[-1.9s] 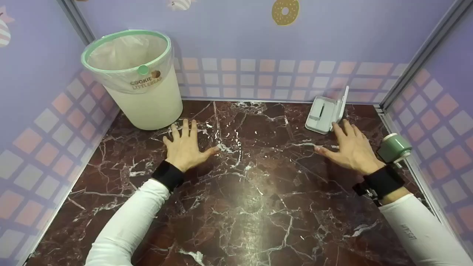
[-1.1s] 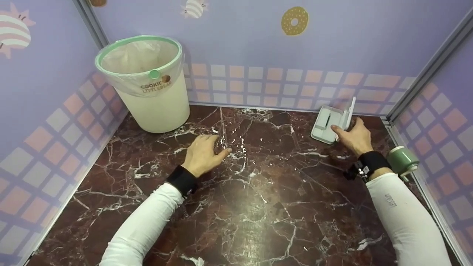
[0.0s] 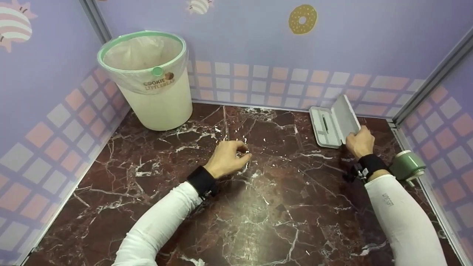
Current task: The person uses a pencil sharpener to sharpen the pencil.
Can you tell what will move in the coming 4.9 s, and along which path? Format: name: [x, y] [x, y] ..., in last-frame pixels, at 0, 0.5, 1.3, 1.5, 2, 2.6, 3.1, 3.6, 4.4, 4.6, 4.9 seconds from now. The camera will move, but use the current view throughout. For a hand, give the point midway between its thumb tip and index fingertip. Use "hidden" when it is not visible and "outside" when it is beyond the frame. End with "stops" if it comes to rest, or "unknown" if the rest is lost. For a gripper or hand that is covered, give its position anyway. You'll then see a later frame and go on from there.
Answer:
light gray hinged pencil case: [335, 125] [327, 125] [296, 134] [288, 139] [273, 152] [259, 159] [251, 161] [245, 154] stops
short dark pencil: [325, 124] [322, 124] [289, 134] [282, 140] [268, 156] [254, 167] [245, 166] [238, 157] [240, 148] stops
left hand: [247, 151] [250, 153] [260, 153] [263, 151] [262, 149] [248, 159] [238, 158] [229, 151] stops
right hand: [354, 128] [349, 126] [321, 129] [314, 131] [296, 141] [280, 145] [273, 148] [271, 143] [313, 146] [334, 140] [369, 136]

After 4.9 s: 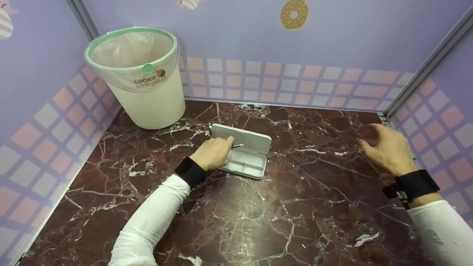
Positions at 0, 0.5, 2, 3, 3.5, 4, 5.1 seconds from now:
short dark pencil: [235, 146] [236, 147] [234, 145] [240, 148] [246, 152] [250, 154] [266, 157]
green hand-crank pencil sharpener: [396, 157] [395, 154] [393, 150] [352, 132] [315, 144] [291, 160] [286, 163]
left hand: [224, 149] [225, 148] [224, 145] [231, 147] [237, 150] [241, 153] [257, 156]
right hand: [361, 130] [389, 145] [386, 147] [342, 131] [307, 143] [284, 160] [279, 160]

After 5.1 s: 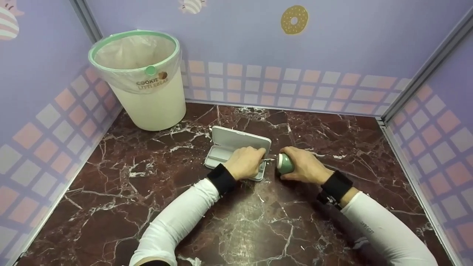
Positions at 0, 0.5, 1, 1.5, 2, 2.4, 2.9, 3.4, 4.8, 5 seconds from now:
short dark pencil: [266, 160] [269, 158] [269, 159] [273, 161] [274, 160] [275, 160] [276, 160] hidden hidden hidden
left hand: [257, 158] [258, 158] [259, 157] [264, 159] [264, 159] [264, 159] [266, 159] [267, 159] [271, 159] [271, 160]

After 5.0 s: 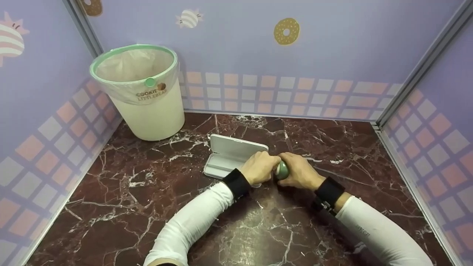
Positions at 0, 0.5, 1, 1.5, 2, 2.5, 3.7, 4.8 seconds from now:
green hand-crank pencil sharpener: [282, 170] [282, 170] [281, 170] [281, 170] [282, 169] [289, 171] [294, 173] [296, 171]
left hand: [269, 166] [270, 163] [262, 166] [262, 166] [274, 157] [287, 160] [286, 174] [286, 174]
right hand: [276, 169] [275, 169] [276, 169] [276, 169] [274, 164] [287, 167] [298, 179] [306, 171]

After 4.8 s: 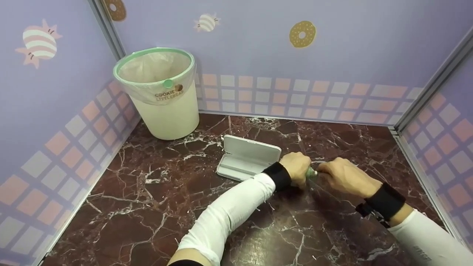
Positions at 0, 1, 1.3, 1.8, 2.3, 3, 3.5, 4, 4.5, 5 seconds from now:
right hand: [319, 175] [314, 174] [313, 176] [311, 183] [314, 186] [321, 177] [317, 165] [315, 170] [315, 173] [316, 178]

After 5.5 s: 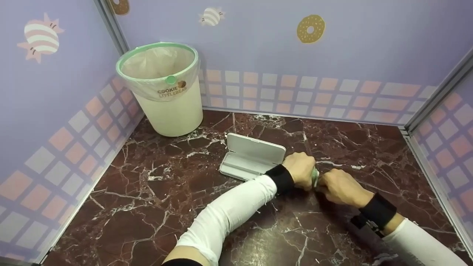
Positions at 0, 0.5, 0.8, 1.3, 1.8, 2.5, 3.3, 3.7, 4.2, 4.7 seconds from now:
right hand: [319, 188] [329, 183] [329, 177] [319, 162] [322, 174] [319, 180] [321, 186] [325, 175] [321, 162] [324, 176]

